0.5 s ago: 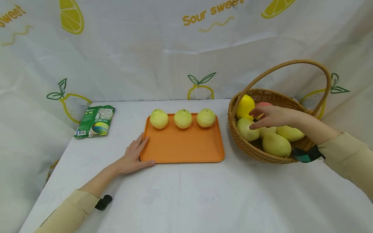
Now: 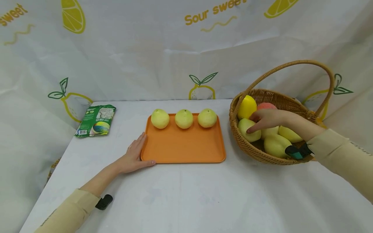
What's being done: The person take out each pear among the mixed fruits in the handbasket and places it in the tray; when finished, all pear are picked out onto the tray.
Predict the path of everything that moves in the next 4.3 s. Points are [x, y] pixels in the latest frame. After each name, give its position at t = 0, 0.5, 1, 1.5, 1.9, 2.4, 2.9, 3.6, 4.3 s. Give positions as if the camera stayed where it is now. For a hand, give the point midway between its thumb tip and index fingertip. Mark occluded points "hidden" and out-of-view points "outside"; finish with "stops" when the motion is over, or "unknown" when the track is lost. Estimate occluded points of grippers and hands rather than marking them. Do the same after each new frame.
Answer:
pale green pear: [249, 130] [249, 132] [250, 133] [251, 132] [253, 129] [256, 128] [260, 126] [251, 129] [216, 141]
right hand: [254, 129] [253, 129] [254, 133] [254, 132] [255, 129] [259, 126] [263, 122] [253, 125] [219, 137]

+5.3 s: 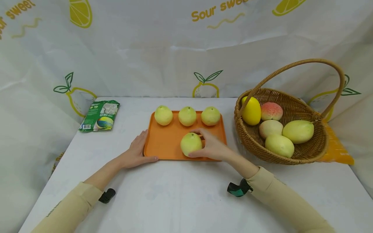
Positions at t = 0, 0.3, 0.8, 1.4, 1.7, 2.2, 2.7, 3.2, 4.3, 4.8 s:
pale green pear: [191, 145] [183, 144] [173, 143] [161, 143] [158, 142] stops
right hand: [193, 143] [186, 143] [176, 142] [164, 142] [161, 141] [161, 142] [163, 141] [174, 141] [211, 150] [243, 137]

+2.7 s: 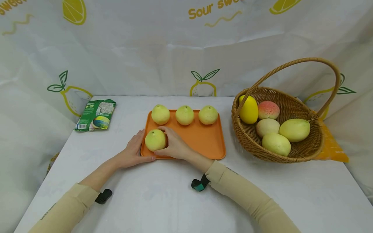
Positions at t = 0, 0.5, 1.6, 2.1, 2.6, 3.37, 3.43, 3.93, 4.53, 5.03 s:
right hand: [160, 140] [172, 141] [208, 149] [240, 136] [262, 130] [273, 139] [274, 140] [274, 145] [272, 144] [273, 136]

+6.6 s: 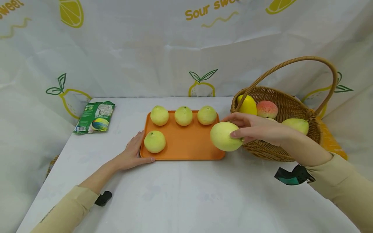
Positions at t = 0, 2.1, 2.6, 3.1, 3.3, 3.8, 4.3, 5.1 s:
pale green pear: [226, 137] [182, 141] stops
right hand: [230, 129] [185, 133] [184, 130] [184, 137] [184, 139] [184, 141] [192, 139] [207, 139]

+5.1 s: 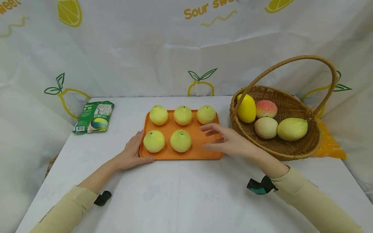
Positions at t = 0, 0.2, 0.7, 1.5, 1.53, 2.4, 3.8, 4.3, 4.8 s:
pale green pear: [292, 129] [292, 129] [292, 129] [292, 129] [292, 129] [292, 129] [291, 130] [290, 128] [285, 126]
right hand: [207, 139] [214, 137] [234, 130] [269, 123] [270, 122] [292, 115] [294, 129] [293, 129] [287, 125]

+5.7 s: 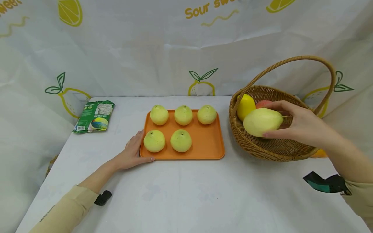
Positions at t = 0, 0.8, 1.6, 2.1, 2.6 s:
pale green pear: [263, 122] [227, 131] [211, 140] [208, 143] [209, 143]
right hand: [269, 121] [231, 129] [214, 139] [211, 142] [211, 142]

